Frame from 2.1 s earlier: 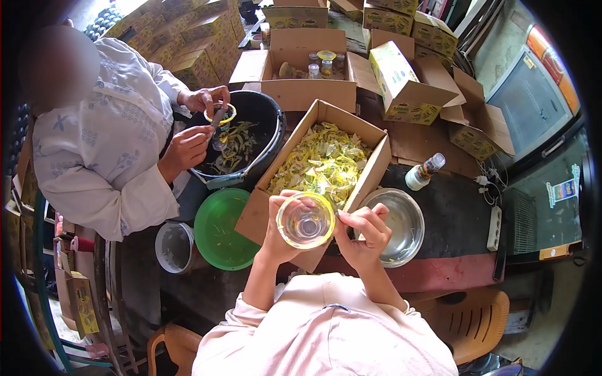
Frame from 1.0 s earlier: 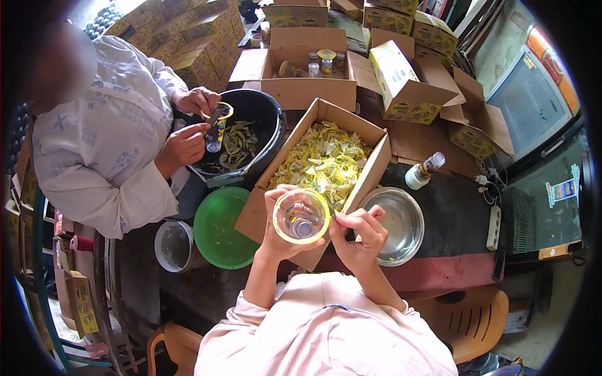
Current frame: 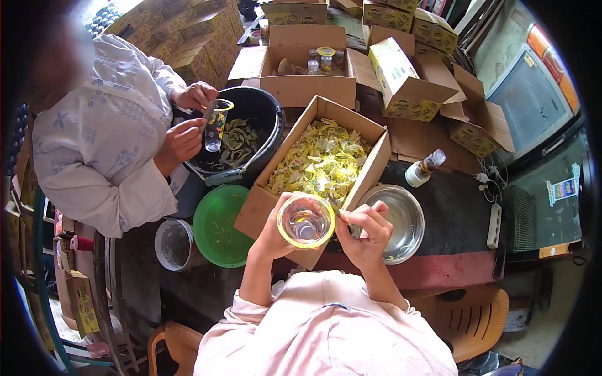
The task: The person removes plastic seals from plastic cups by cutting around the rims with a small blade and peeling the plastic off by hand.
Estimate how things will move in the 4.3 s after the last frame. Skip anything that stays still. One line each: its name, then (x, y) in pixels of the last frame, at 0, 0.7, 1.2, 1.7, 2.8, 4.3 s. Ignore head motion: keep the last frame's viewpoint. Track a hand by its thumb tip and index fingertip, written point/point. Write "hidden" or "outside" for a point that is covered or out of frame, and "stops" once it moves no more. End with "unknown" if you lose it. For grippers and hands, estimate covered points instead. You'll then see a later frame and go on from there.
left hand: (321, 243)/(311, 203) (322, 241)/(304, 188) (322, 237)/(299, 196) (325, 240)/(306, 199) (317, 240)/(308, 195) (328, 242)/(314, 198)

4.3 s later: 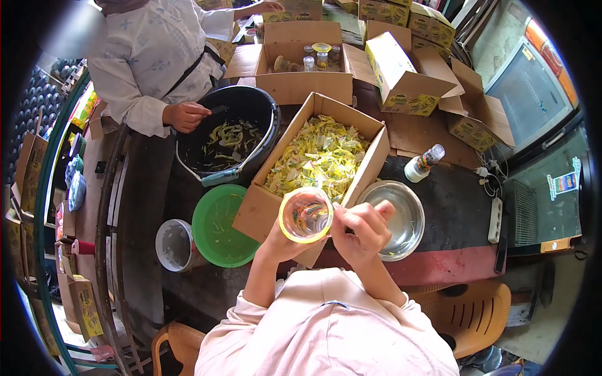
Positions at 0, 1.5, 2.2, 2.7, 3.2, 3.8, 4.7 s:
clear plastic cup with yellow rim: (308, 216) (304, 215) (285, 224) (270, 223) (300, 223) (314, 219) (312, 214)
small metal blade: (334, 202) (333, 201) (315, 217) (301, 215) (326, 205) (343, 195) (341, 194)
left hand: (326, 238)/(311, 193) (322, 236)/(309, 195) (301, 245)/(289, 208) (291, 248)/(272, 200) (318, 238)/(301, 200) (335, 239)/(313, 191) (334, 239)/(315, 188)
right hand: (333, 209)/(336, 215) (333, 212)/(335, 218) (312, 230)/(316, 233) (298, 232)/(300, 234) (327, 222)/(331, 221) (344, 211)/(350, 212) (346, 208)/(351, 209)

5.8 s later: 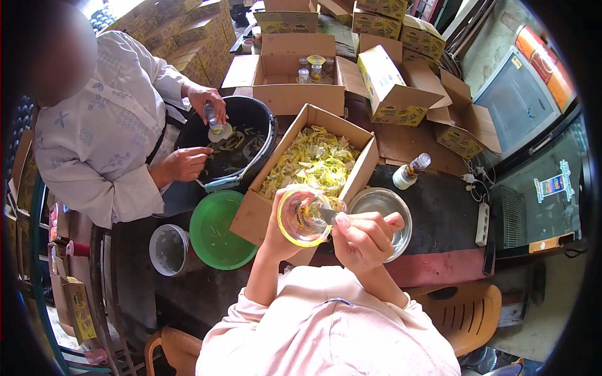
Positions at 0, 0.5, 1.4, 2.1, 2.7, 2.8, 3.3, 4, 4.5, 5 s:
clear plastic cup with yellow rim: (308, 217) (308, 216) (307, 211) (309, 207) (311, 211) (312, 213) (305, 212) (290, 205) (275, 205) (279, 198)
small metal blade: (328, 215) (329, 211) (328, 202) (337, 197) (334, 194) (333, 192) (330, 200) (338, 177) (310, 219) (317, 230)
left hand: (330, 241)/(304, 191) (327, 234)/(307, 193) (326, 234)/(305, 187) (324, 230)/(305, 183) (323, 234)/(309, 187) (324, 236)/(312, 189) (320, 238)/(307, 187) (305, 224)/(292, 182) (281, 216)/(272, 182) (298, 210)/(272, 177)
right hand: (336, 219)/(338, 223) (338, 216)/(341, 219) (334, 212)/(337, 216) (335, 203)/(339, 208) (335, 204)/(340, 206) (337, 202)/(340, 202) (332, 210)/(337, 211) (335, 185)/(340, 174) (312, 227)/(311, 212) (314, 199)/(313, 198)

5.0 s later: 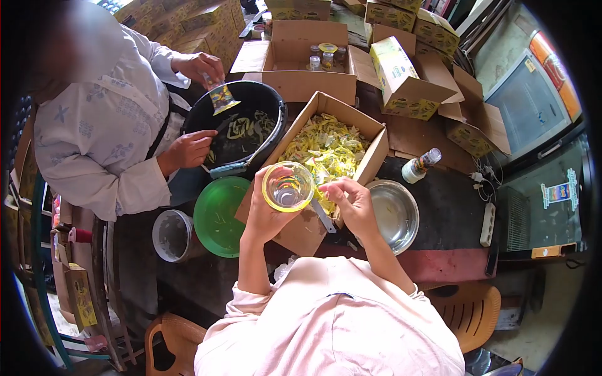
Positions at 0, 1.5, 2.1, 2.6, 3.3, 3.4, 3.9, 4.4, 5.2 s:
clear plastic cup with yellow rim: (288, 189) (304, 199) (301, 201) (314, 184) (359, 149) (343, 156) (349, 153) (382, 154) (430, 159)
left hand: (307, 202)/(281, 168) (317, 217)/(304, 180) (312, 223)/(299, 172) (306, 174)/(301, 162) (262, 192)/(291, 182) (246, 206)/(275, 195) outside/(282, 336) outside (373, 338)/(366, 285)
right hand: (325, 191)/(323, 190) (337, 166)/(337, 166) (337, 185)/(338, 151) (329, 202)/(331, 182) (373, 180)/(393, 154) (359, 173)/(373, 147) (355, 170)/(359, 148) (406, 164)/(409, 151) (430, 158)/(433, 144)

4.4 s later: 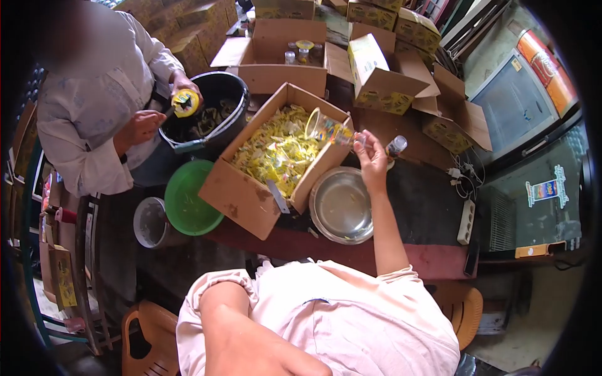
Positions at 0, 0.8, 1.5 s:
clear plastic cup with yellow rim: (333, 133) (395, 146) (395, 149)
left hand: outside (261, 285)/(276, 237) (311, 199)/(309, 187)
right hand: (357, 142)/(363, 131) (395, 145)/(398, 132) (389, 139)/(398, 138)

